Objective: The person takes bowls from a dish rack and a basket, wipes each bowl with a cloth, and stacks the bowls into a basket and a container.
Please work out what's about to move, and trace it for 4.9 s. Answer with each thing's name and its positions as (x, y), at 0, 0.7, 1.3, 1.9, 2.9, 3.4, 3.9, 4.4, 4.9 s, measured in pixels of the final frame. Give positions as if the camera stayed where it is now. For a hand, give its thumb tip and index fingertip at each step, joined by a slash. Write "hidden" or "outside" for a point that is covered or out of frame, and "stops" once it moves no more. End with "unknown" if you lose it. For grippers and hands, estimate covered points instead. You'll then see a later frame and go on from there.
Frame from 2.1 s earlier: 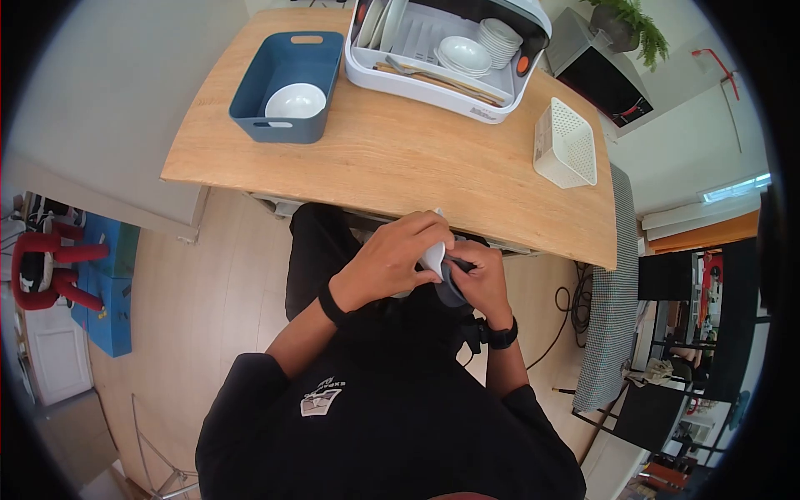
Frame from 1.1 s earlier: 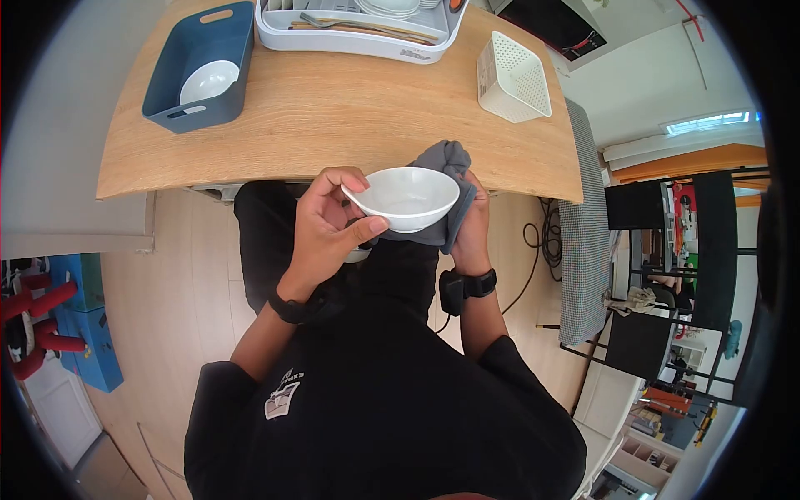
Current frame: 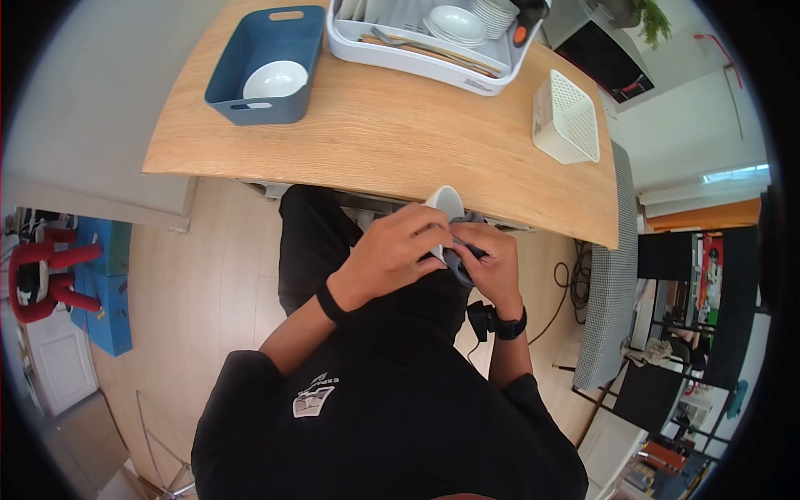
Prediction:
small white bowl: (445, 212) (447, 240) (421, 199) (440, 195) (284, 71) (268, 58) (281, 75) (285, 73) (289, 70)
gray cloth: (462, 250) (481, 235) (491, 222) (466, 209) (610, 207) (549, 182) stops
left hand: (438, 260)/(445, 241) (442, 270)/(427, 238) (410, 229)/(387, 210) (402, 207)/(404, 219) (253, 97)/(262, 98) (250, 79)/(245, 73) (262, 90)/(255, 84) (272, 88)/(257, 98) (310, 91)/(283, 91)
right hand: (456, 242)/(452, 226) (486, 223)/(486, 209) (521, 207)/(520, 196) (475, 195)/(478, 181) (629, 213)/(636, 208) (530, 185)/(532, 176) (533, 187)/(538, 177) unknown

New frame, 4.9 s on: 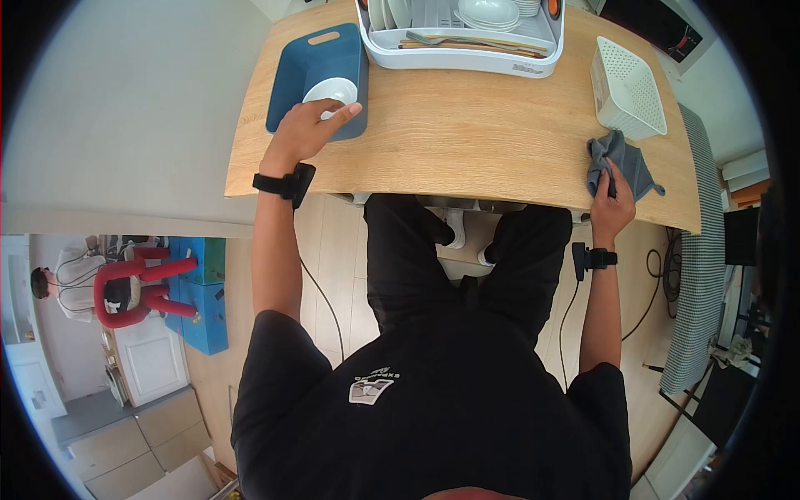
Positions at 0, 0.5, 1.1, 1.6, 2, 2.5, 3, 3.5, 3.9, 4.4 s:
gray cloth: (621, 165) (622, 165) (623, 165) (625, 165) (624, 165) (624, 166) (622, 166) (614, 163) (604, 162) (525, 158)
small white bowl: (489, 10) (489, 10) (489, 10) (489, 10) (490, 7) (493, 5) (480, 115) (462, 142) (478, 142) (503, 169)
left hand: (359, 107)/(338, 109) (370, 117)/(339, 111) (364, 111)/(339, 83) (483, 43)/(465, 22) (487, 36)/(471, 15) (490, 18)/(474, 6) (470, 145)/(449, 122) (456, 182)/(432, 130) (484, 182)/(454, 118) (517, 214)/(504, 133)

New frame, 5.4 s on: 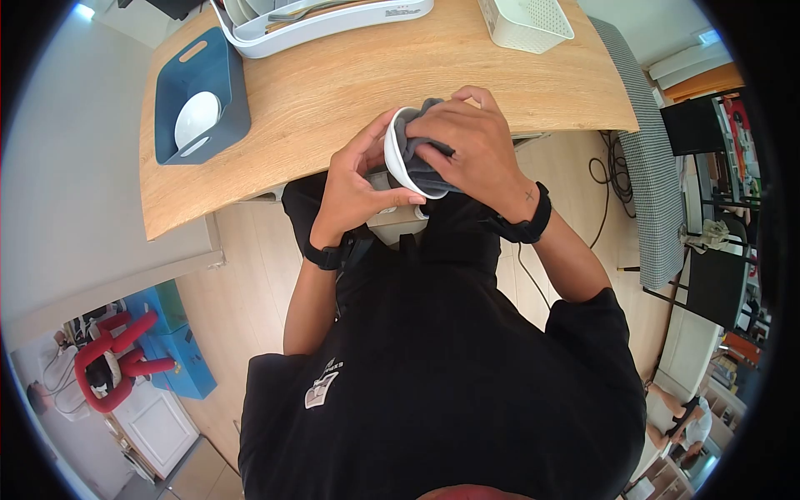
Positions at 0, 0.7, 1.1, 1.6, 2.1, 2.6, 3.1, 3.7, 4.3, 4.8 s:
gray cloth: (424, 150) (421, 177) (427, 162) (453, 124) (466, 131) (448, 146) (420, 169) (439, 162) (465, 150) (432, 180)
small white bowl: (402, 154) (388, 144) (407, 158) (378, 131) (417, 139) (395, 119) (385, 114) (401, 180) (421, 147) (407, 104)
left hand: (428, 204)/(398, 109) (410, 202)/(371, 103) (430, 207)/(391, 112) (367, 151)/(340, 117) (394, 182)/(401, 169) (343, 144)/(398, 176) (375, 135)/(395, 159) (373, 186)/(365, 220) (355, 129)/(396, 164) (399, 136)/(406, 164)
right hand: (420, 145)/(414, 135) (413, 175)/(398, 170) (428, 143)/(416, 135) (469, 109)/(461, 83) (476, 114)/(474, 87) (458, 120)/(457, 97) (427, 156)/(418, 136) (445, 146)/(437, 125) (473, 131)/(469, 109) (439, 165)/(432, 145)

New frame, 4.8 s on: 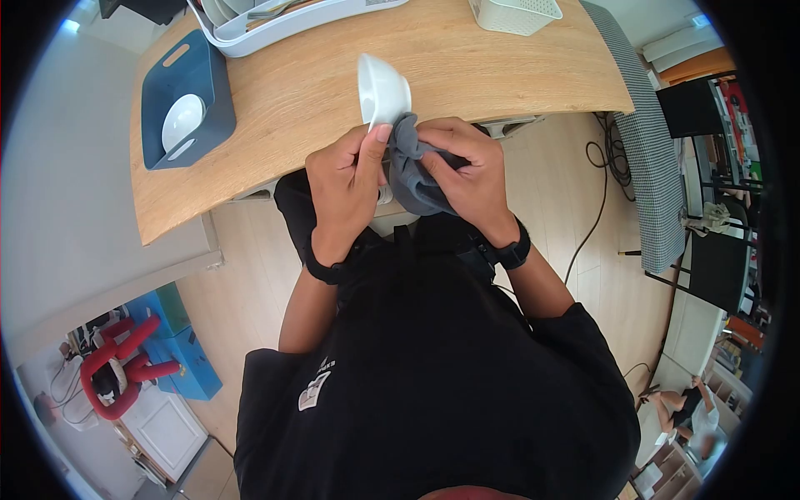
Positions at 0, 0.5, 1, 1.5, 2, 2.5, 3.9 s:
gray cloth: (416, 169) (427, 170) (440, 143) (445, 147) (455, 152) (437, 170) (432, 169)
small white bowl: (382, 91) (380, 161) (375, 135) (400, 136) (390, 155) (386, 132) (404, 144)
left hand: (378, 125)/(389, 153) (362, 159)/(359, 189) (319, 133)/(358, 157) (391, 167)/(390, 190) (321, 150)/(349, 191) (328, 133)/(363, 151) (417, 165)/(395, 118)
right hand: (423, 153)/(414, 132) (435, 141)/(428, 117) (448, 135)/(442, 107) (449, 130)/(443, 108) (454, 124)/(445, 103) (442, 137)/(429, 115) (424, 144)/(419, 125)

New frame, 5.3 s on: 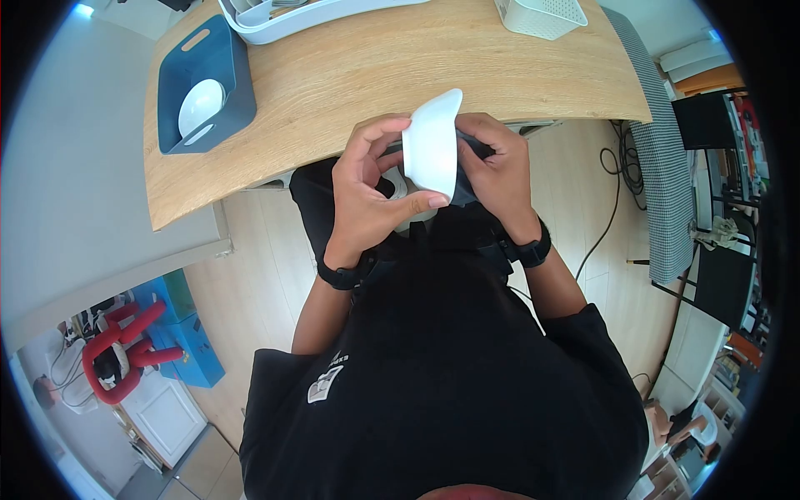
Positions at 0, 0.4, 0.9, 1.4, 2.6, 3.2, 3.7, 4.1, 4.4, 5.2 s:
gray cloth: (466, 166) (457, 183) (459, 151) (476, 159) (465, 152) (654, 90) (567, 73) stops
small white bowl: (431, 145) (425, 136) (411, 142) (416, 148) (409, 123) (272, 90) (176, 98) (192, 103) (198, 107) (198, 107)
left hand: (449, 202)/(411, 122) (441, 188)/(403, 116) (426, 184)/(395, 112) (435, 202)/(354, 90) (431, 174)/(386, 116) (281, 128)/(246, 106) (150, 118)/(149, 107) (165, 108)/(165, 95) (169, 108)/(171, 93) (181, 75)/(171, 61)
right hand: (458, 140)/(449, 119) (445, 161)/(431, 144) (460, 136)/(454, 117) (466, 136)/(463, 116) (474, 126)/(471, 109) (664, 88)/(671, 82) (549, 70)/(549, 57) (549, 72)/(549, 57) (549, 71)/(550, 58) (545, 76)/(542, 59)

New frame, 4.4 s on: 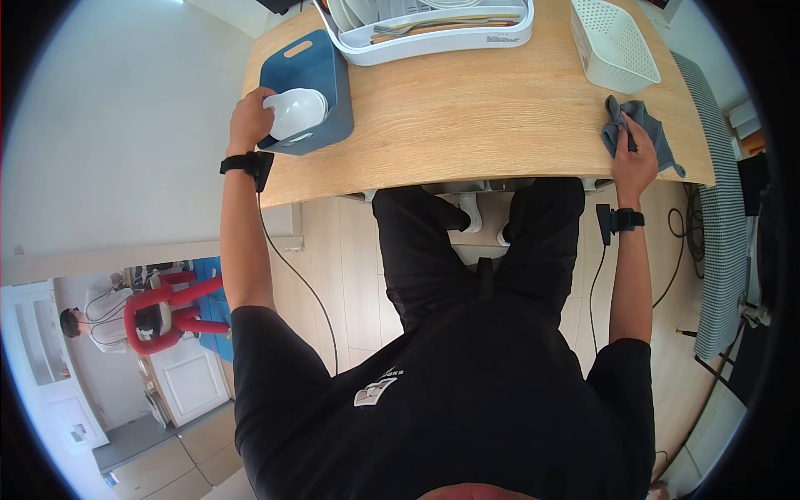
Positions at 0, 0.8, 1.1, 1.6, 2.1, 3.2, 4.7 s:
gray cloth: (640, 131) (638, 129) (668, 130) (673, 127) (676, 128) (673, 130) (470, 148)
small white bowl: hidden outside outside outside outside (409, 99) (456, 163)
left hand: (268, 107)/(271, 94) (285, 81)/(275, 66) (287, 66)/(283, 51) (412, 25)/(411, 12) (449, 9)/(442, 3) (368, 114)/(395, 97) (429, 142)/(458, 130)
right hand: (623, 127)/(624, 114) (618, 132)/(617, 115) (668, 133)/(666, 116) (657, 128)/(657, 114) (660, 128)/(658, 114) (658, 126)/(656, 112) (476, 147)/(454, 140)

